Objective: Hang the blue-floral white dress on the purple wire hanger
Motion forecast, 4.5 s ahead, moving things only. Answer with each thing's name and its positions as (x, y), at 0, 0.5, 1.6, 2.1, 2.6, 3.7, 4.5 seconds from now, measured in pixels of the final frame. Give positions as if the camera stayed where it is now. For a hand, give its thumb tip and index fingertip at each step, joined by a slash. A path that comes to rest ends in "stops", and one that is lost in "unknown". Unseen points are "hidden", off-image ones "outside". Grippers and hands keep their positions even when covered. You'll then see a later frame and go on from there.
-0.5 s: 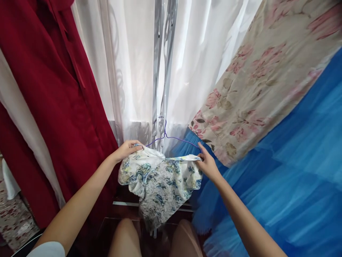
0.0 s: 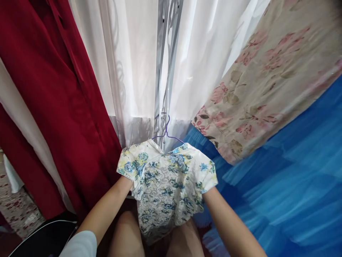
blue-floral white dress: (162, 182) (161, 182) hidden hidden (145, 187) (154, 176) (155, 172)
purple wire hanger: (167, 140) (165, 140) hidden hidden (157, 139) stops

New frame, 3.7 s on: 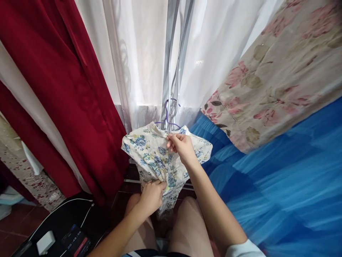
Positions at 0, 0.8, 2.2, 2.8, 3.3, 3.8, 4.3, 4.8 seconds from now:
blue-floral white dress: (163, 163) (165, 159) (198, 213) (175, 173) (166, 165) (167, 157) (169, 166) (171, 167)
left hand: (161, 193)/(166, 193) (132, 120)/(136, 122) unknown
right hand: (169, 133)/(167, 141) (171, 151)/(172, 158) (223, 222)/(215, 214) (190, 128)/(185, 126) (187, 133)/(183, 132) (187, 134)/(183, 135) (189, 134)/(189, 137) (190, 134)/(189, 138)

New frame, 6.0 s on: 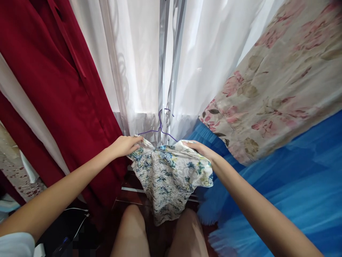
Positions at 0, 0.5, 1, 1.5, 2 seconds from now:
left hand: (139, 146)/(144, 142) (135, 143)/(134, 143) (141, 126)/(147, 117) (142, 132)/(139, 131) (140, 135)/(147, 129)

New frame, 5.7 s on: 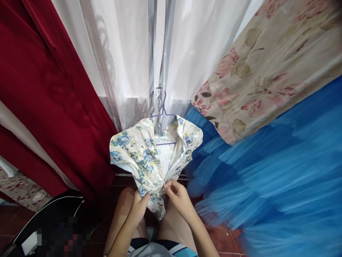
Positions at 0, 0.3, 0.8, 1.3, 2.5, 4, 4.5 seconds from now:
blue-floral white dress: (155, 163) (158, 161) (159, 157) (153, 156) (166, 153) (162, 203) (152, 171)
right hand: (166, 186)/(167, 193) (161, 191)/(164, 198) (157, 189)/(158, 200) (167, 138)/(162, 144) (169, 159)/(167, 165) (182, 197)/(177, 201) (178, 143)/(173, 132)

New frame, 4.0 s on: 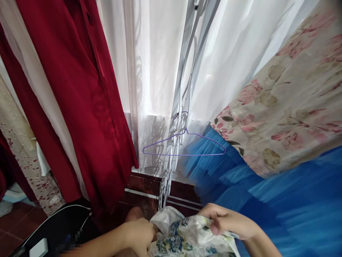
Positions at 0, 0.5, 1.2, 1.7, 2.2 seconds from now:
blue-floral white dress: (187, 236) (171, 194) (177, 180) (194, 187) (188, 185)
right hand: (211, 233)/(205, 237) (199, 167)/(193, 154) (220, 169)/(226, 150) (240, 170)/(239, 175) (207, 150)/(195, 151)

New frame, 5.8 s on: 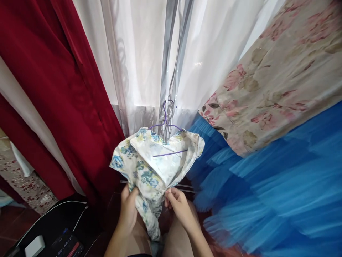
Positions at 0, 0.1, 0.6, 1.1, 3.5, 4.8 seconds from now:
blue-floral white dress: (154, 175) (155, 175) (159, 163) (158, 164) (186, 199) (161, 165)
purple wire hanger: (166, 132) (166, 132) (166, 132) (166, 132) (166, 132) (161, 127)
left hand: (132, 185)/(130, 178) (127, 185)/(121, 180) (163, 201)/(165, 195) (159, 200)/(159, 204) unknown
right hand: (165, 191)/(168, 202) (168, 194)/(172, 206) (162, 197)/(162, 208) (161, 145)/(159, 153) (209, 183)/(210, 186) (186, 135)/(186, 135)

